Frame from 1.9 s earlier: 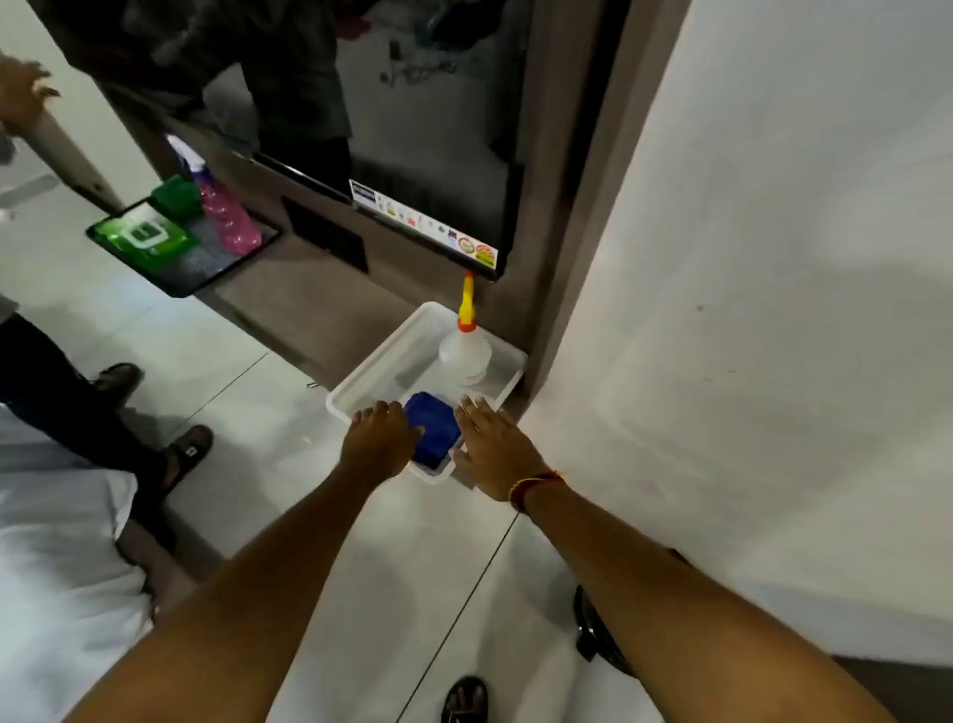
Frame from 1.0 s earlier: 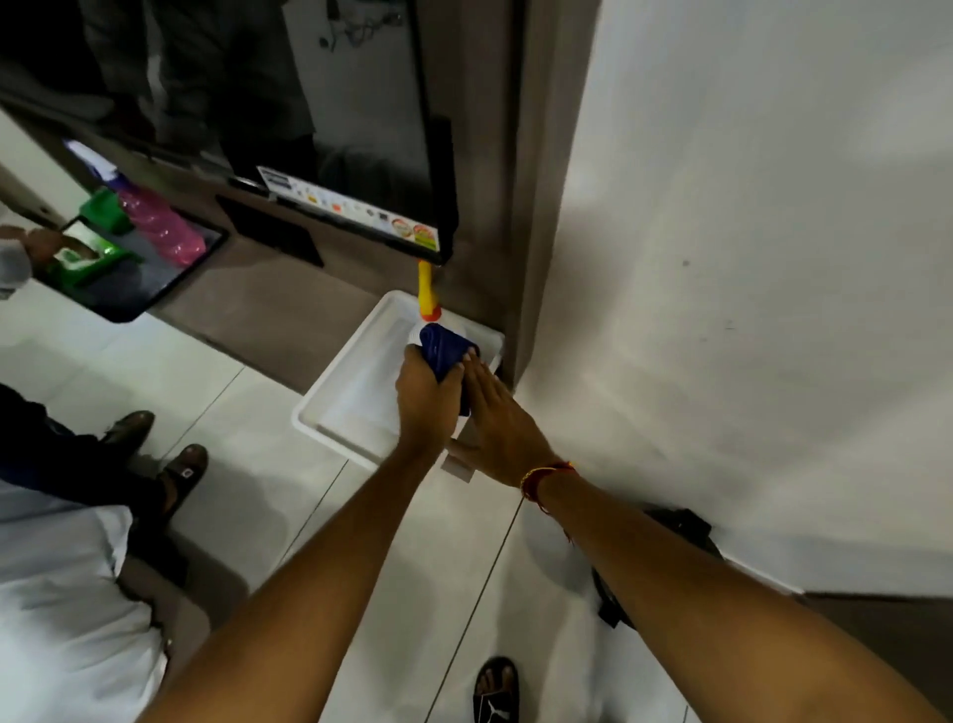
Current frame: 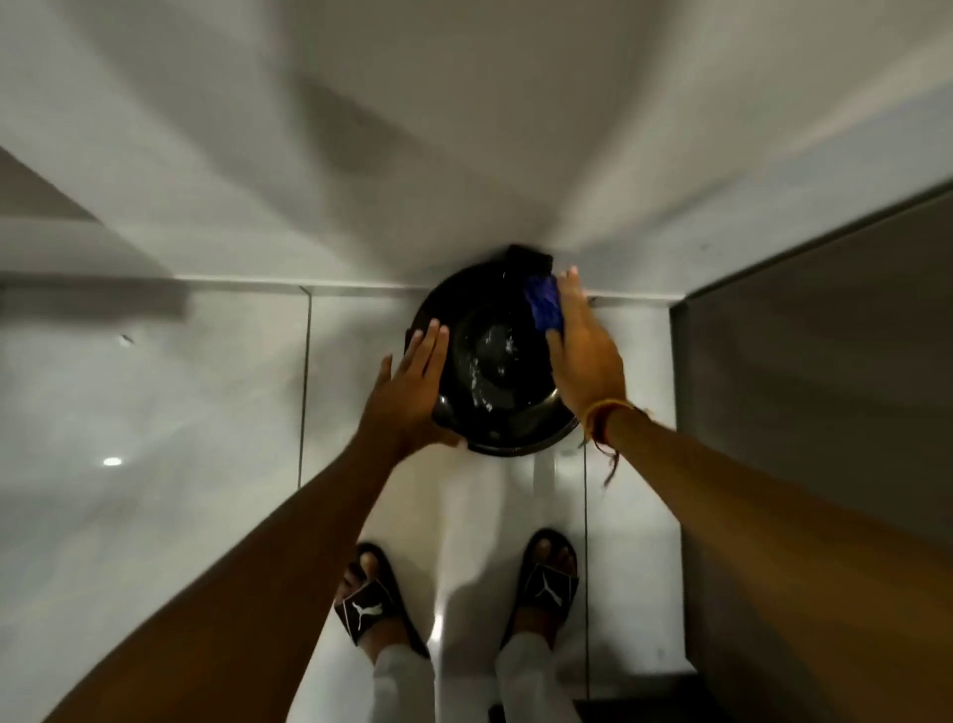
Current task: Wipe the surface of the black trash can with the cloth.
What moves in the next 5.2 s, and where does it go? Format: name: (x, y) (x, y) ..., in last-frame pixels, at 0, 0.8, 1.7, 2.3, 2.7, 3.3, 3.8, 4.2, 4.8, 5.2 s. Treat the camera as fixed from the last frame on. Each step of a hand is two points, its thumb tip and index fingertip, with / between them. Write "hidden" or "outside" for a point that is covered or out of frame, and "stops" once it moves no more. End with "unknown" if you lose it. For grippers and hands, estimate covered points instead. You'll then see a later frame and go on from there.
blue cloth: (545, 306) (510, 399) (524, 392) (509, 372) (559, 326) (495, 399) (575, 363) (497, 319) (567, 358) (548, 375)
black trash can: (497, 355) (510, 350) (521, 360) (508, 346) stops
left hand: (473, 444)/(440, 330) (475, 447)/(433, 331) (486, 440)/(451, 331) (481, 451)/(454, 322) (477, 449)/(454, 322) (479, 424)/(453, 320) (476, 440)/(453, 320) stops
right hand: (557, 331)/(565, 274) (497, 447)/(484, 391) (499, 427)/(497, 376) (489, 412)/(477, 360) (540, 351)/(538, 300) (474, 439)/(461, 389) (549, 381)/(566, 335) (465, 349)/(465, 295) (531, 381)/(540, 332) (533, 410)/(532, 356)

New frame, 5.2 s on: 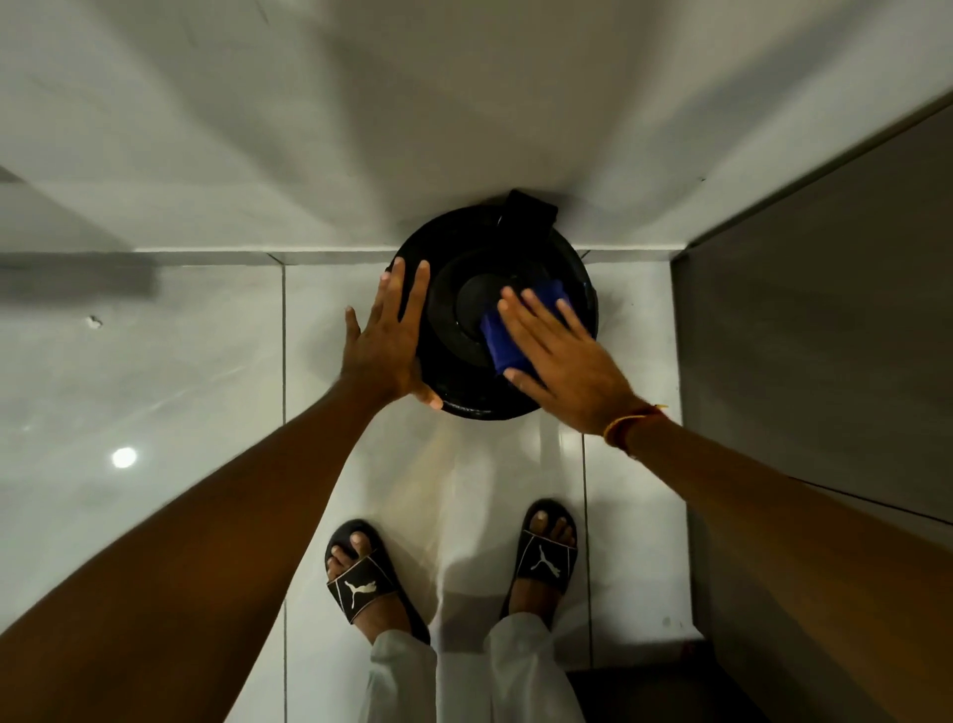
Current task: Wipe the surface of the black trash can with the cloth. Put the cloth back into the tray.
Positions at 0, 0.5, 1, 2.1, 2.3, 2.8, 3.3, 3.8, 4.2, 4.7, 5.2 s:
blue cloth: (524, 325) (517, 340) (489, 314) (530, 309) (528, 326) (533, 281) (573, 327) (596, 362) (557, 400) (428, 492) hidden
black trash can: (491, 307) (490, 307) (497, 307) (475, 315) (474, 315) (474, 313) (475, 316) (475, 318) (473, 317) (470, 320) hidden
left hand: (451, 404)/(421, 270) (453, 401)/(421, 269) (454, 409)/(423, 271) (476, 412)/(435, 291) (466, 413)/(431, 276) (472, 413)/(433, 277) (473, 415)/(436, 279) (472, 414)/(435, 280) (470, 413)/(435, 281) (460, 373)/(421, 281) unknown
right hand: (511, 366)/(508, 306) (493, 374)/(480, 328) (462, 357)/(450, 306) (532, 347)/(499, 291) (507, 375)/(505, 308) (523, 305)/(542, 251) (570, 327)/(571, 297) (587, 354)/(606, 317) (545, 397)/(584, 376) (417, 480)/(460, 453) unknown

